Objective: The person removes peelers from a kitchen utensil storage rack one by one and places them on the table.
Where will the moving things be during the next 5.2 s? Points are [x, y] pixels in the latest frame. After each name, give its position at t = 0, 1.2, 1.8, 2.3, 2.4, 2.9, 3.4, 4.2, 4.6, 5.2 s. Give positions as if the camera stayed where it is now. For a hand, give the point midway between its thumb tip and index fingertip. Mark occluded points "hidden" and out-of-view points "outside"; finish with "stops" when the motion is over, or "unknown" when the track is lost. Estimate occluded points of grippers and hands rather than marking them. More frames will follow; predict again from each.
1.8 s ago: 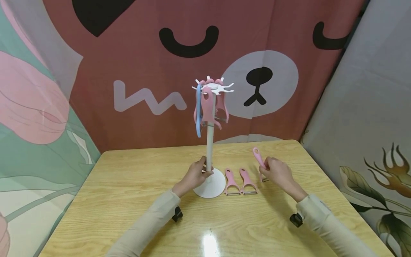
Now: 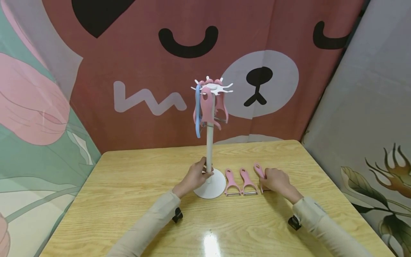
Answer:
right hand: [267, 181] [265, 183] [265, 182] [263, 176] [262, 175] [254, 168] [248, 155] [237, 138] [232, 131] [232, 114]

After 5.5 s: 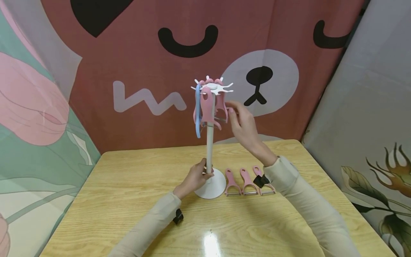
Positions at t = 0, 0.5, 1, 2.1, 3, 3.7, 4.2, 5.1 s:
pink peeler: [220, 104] [220, 104] [220, 104] [222, 102] [226, 99] [230, 107] [234, 114] [241, 124]
right hand: [230, 106] [226, 100] [224, 100] [226, 99] [229, 96] [233, 103] [237, 110] [243, 122]

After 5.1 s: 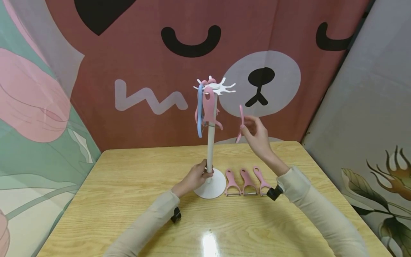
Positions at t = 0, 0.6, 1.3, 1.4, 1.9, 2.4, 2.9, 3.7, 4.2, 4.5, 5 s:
pink peeler: [242, 125] [247, 131] [252, 138] [253, 139] [258, 144] [262, 150] [266, 156] [273, 170] [275, 174] [276, 175] [276, 178]
right hand: [245, 122] [249, 128] [255, 136] [256, 137] [260, 142] [263, 147] [267, 153] [274, 167] [276, 172] [276, 173] [275, 175]

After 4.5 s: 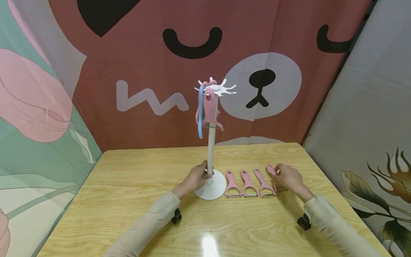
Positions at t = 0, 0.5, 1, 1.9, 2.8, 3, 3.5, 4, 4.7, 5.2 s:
left hand: [214, 173] [214, 172] [214, 172] [213, 173] [205, 172] [203, 171] [199, 169] [195, 165] [193, 160] [192, 154]
right hand: [277, 175] [276, 177] [276, 176] [263, 166] [231, 158] [227, 156] [216, 155] [209, 157] stops

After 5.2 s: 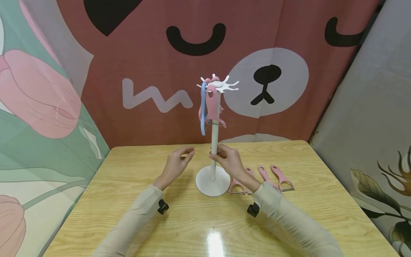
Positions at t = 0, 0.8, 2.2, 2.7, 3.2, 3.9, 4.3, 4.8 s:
left hand: [196, 151] [194, 142] [195, 127] [197, 118] [206, 112] [211, 111] [213, 110] [213, 107]

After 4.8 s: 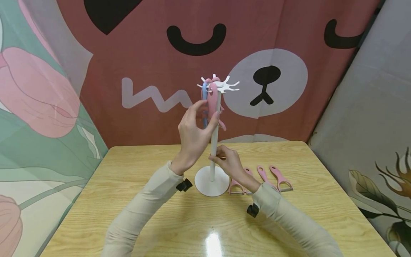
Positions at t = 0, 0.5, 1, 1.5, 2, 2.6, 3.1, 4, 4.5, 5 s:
pink peeler: [213, 106] [211, 105] [208, 105] [203, 106] [197, 107] [193, 115] [189, 120] [186, 126] [183, 131] [181, 136]
left hand: [214, 107] [213, 106] [210, 106] [204, 105] [199, 106] [194, 113] [191, 117] [188, 123] [186, 128] [183, 133]

